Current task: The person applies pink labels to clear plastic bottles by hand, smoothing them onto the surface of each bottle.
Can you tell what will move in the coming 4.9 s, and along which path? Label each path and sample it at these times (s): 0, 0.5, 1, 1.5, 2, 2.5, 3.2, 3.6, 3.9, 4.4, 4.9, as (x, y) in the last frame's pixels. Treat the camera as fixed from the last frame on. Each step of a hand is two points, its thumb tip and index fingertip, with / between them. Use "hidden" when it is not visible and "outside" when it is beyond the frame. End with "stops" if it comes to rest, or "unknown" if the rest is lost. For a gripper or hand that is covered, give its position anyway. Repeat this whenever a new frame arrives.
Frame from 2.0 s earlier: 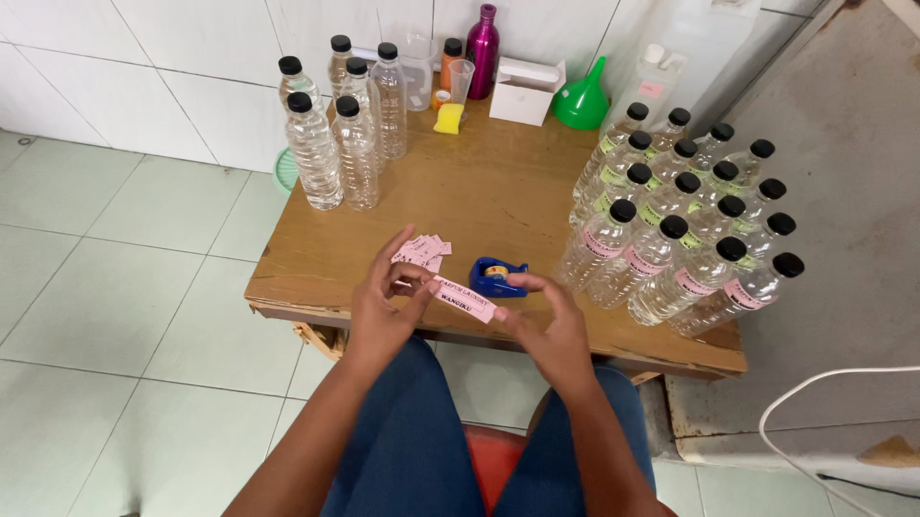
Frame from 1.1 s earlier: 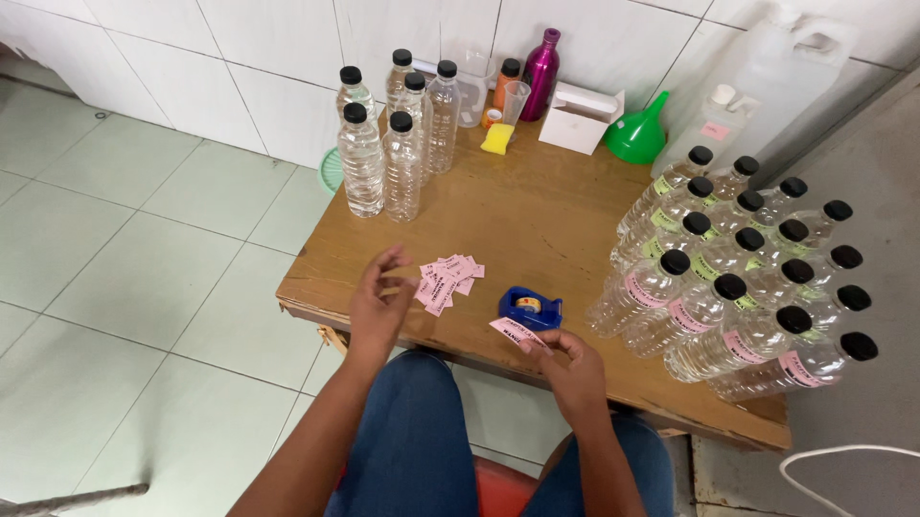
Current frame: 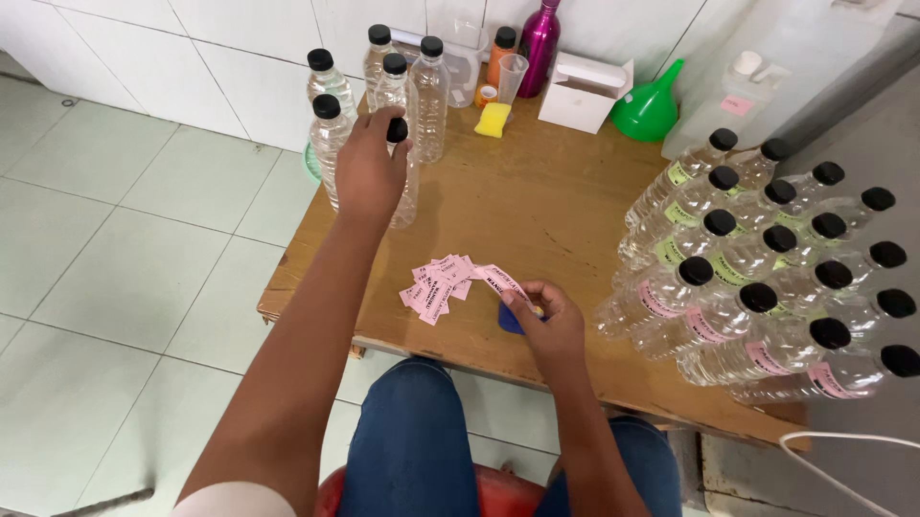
pink paper label: (500, 283) (566, 321) (589, 364) (589, 369) (593, 373) (591, 369) (520, 396) (502, 387) (491, 374) (485, 345) (485, 329)
clear plastic bottle with black cap: (402, 180) (474, 303) (485, 324) (481, 320) (484, 317) (483, 310) stops
left hand: (406, 144)/(399, 115) (478, 272)/(486, 237) (490, 300)/(516, 272) (482, 305)/(502, 266) (490, 314)/(508, 262) (498, 317)/(485, 229) (498, 403)/(493, 376) (477, 374)/(476, 372) (461, 364)/(460, 360) (461, 337)/(452, 330) (460, 322)/(451, 320)
right hand: (506, 293)/(512, 288) (568, 333)/(577, 329) (590, 374)/(596, 369) (588, 383)/(594, 375) (593, 386)/(598, 378) (593, 383)/(597, 376) (527, 408)/(534, 395) (513, 405)/(519, 387) (517, 386)/(527, 371) (507, 359)/(518, 349) (511, 340)/(522, 339)

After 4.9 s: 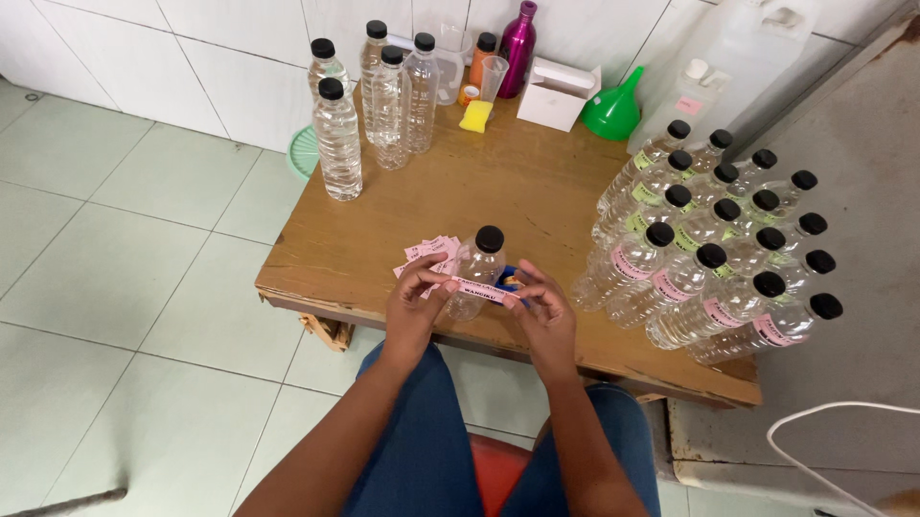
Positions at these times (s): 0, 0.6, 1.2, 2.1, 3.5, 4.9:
pink paper label: (480, 290) (481, 289) (476, 290) (476, 288) (460, 289) (457, 295)
clear plastic bottle with black cap: (477, 276) (474, 279) (470, 280) (472, 280) (462, 287) (462, 293)
left hand: (458, 283)/(449, 282) (462, 281)/(455, 277) (459, 276)/(449, 268) (457, 277)/(452, 267) (474, 297)/(433, 263) (482, 303)/(447, 250)
right hand: (504, 299)/(513, 299) (504, 292)/(514, 293) (498, 293)/(509, 295) (500, 293)/(511, 297) (483, 291)/(495, 289) (485, 293)/(488, 293)

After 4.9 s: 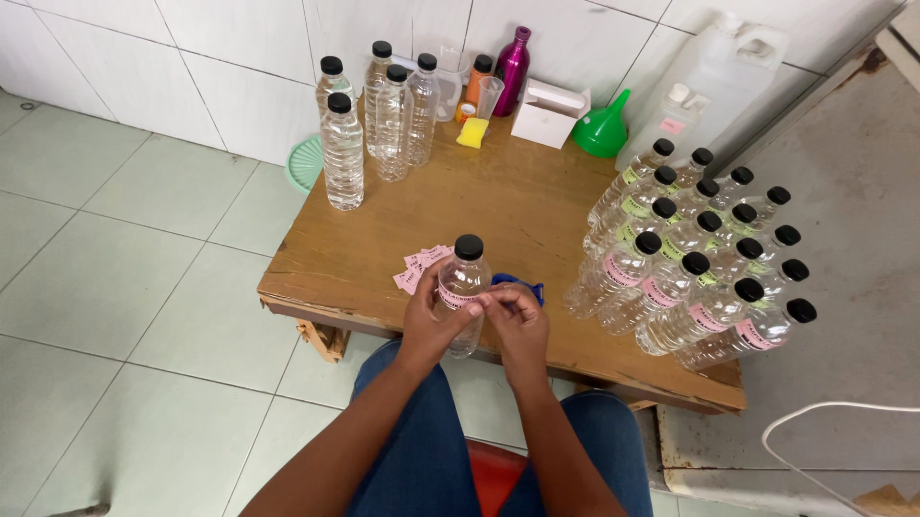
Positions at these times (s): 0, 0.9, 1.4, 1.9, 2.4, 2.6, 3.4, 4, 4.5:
pink paper label: (459, 299) (452, 298) (454, 302) (454, 302) (457, 305) (459, 307) (468, 320) stops
clear plastic bottle with black cap: (463, 297) (457, 304) (460, 308) (460, 308) (464, 311) (466, 313) (475, 324) (477, 308) (480, 310)
left hand: (483, 306)/(449, 256) (468, 298)/(450, 259) (474, 303)/(457, 262) (471, 304)/(457, 263) (476, 311)/(462, 265) (479, 314)/(465, 267) (486, 324)/(484, 277) (504, 329)/(476, 272) (509, 331)/(473, 279)
right hand: (485, 297)/(487, 297) (498, 299)/(516, 283) (503, 301)/(516, 279) (498, 305)/(502, 289) (501, 307)/(499, 299) (506, 306)/(505, 301) (519, 317)/(523, 308) (540, 304)/(525, 303) (528, 290)/(523, 290)

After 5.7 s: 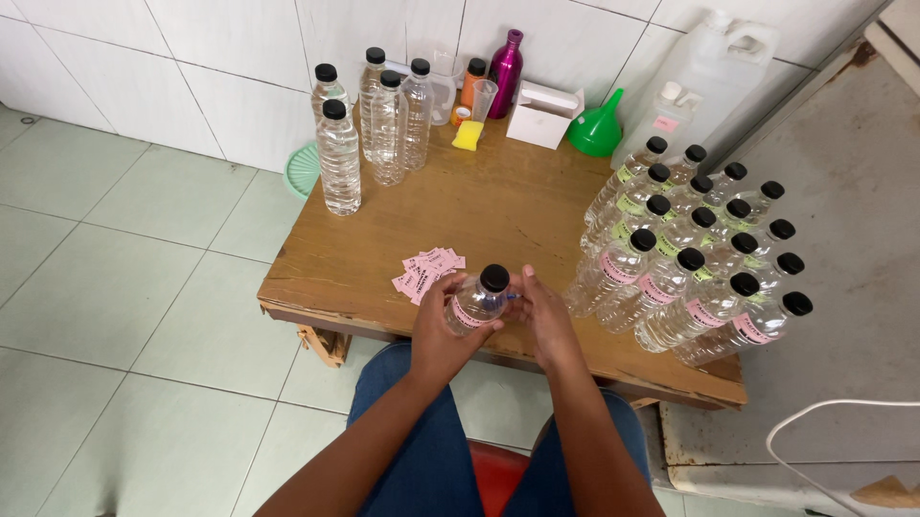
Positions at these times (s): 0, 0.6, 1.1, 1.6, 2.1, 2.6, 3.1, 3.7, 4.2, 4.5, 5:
pink paper label: (469, 314) (468, 313) (489, 331) (558, 329) (659, 335) (669, 339) (669, 334) stops
clear plastic bottle with black cap: (474, 306) (471, 303) (492, 320) (556, 325) (653, 333) (664, 337) (664, 330) stops
left hand: (504, 323)/(462, 276) (504, 320)/(454, 273) (526, 351)/(471, 289) (532, 360)/(501, 289) (524, 352)/(500, 295) (520, 354)/(498, 297) (521, 354)/(499, 298) (519, 350)/(499, 298) (517, 350)/(498, 297) (516, 348)/(497, 296) (482, 317)/(463, 276)
right hand: (529, 267)/(503, 275) (488, 348)/(507, 296) (479, 355)/(509, 314) (528, 347)/(574, 320) (618, 347)/(675, 338) (634, 349)/(690, 344) (637, 348)/(688, 344) (638, 351)/(691, 344) (632, 352)/(689, 344) (630, 352)/(692, 344) (621, 377)/(682, 380)

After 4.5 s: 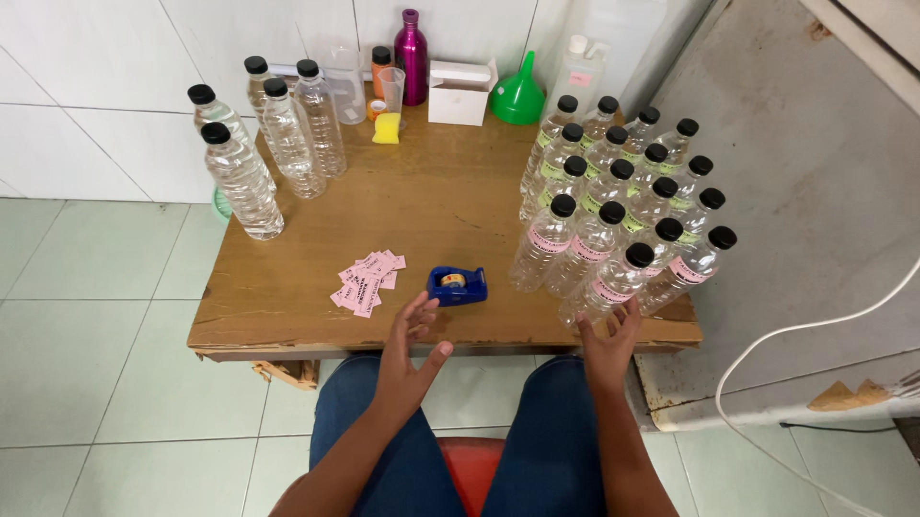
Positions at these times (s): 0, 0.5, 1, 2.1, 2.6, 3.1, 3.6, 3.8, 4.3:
blue tape dispenser: (457, 286) (457, 286) (457, 286) (432, 291) (410, 296) stops
left hand: (450, 343)/(423, 293) (410, 319)/(386, 280) (375, 306)/(351, 282) (397, 319)/(391, 292) (402, 322)/(395, 289) (406, 331)/(396, 291) (402, 329)/(399, 284) (403, 332)/(400, 287) (414, 340)/(400, 286)
right hand: (578, 317)/(634, 296) (572, 343)/(630, 333) (498, 353)/(524, 324) (440, 311)/(435, 273) (419, 307)/(425, 281) (414, 281)/(429, 289) (396, 288)/(430, 294) (402, 289)/(431, 297) (408, 285)/(436, 292)

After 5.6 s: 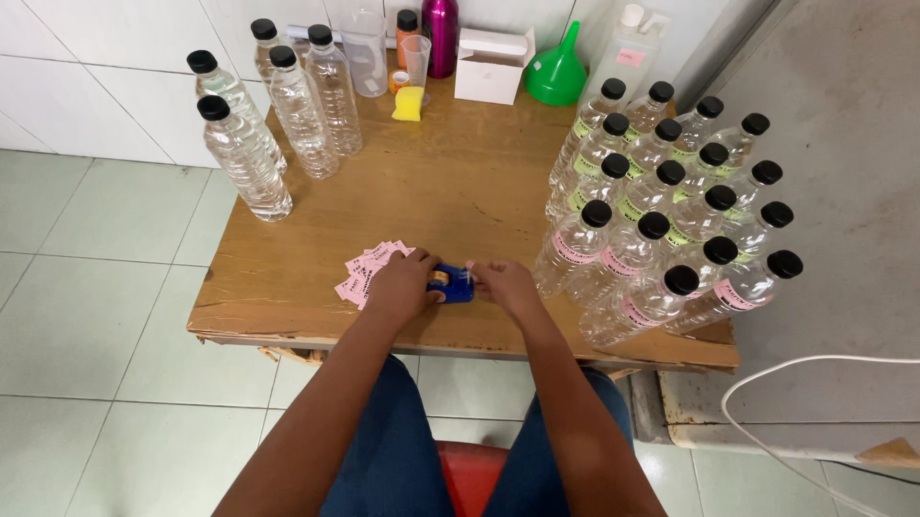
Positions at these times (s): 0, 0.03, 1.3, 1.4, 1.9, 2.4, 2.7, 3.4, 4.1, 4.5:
strip of clear tape: (461, 274) (462, 274) (489, 282) (493, 284) (498, 289) (499, 289) (503, 292) (499, 291) (506, 299) (509, 281)
right hand: (469, 265)/(477, 277) (469, 265)/(475, 277) (492, 284)/(520, 286) (496, 285)/(525, 289) (492, 282)/(527, 293) (499, 284)/(536, 297) (489, 283)/(532, 298) (484, 290)/(514, 296) (488, 291)/(523, 297) (484, 282)/(526, 283)

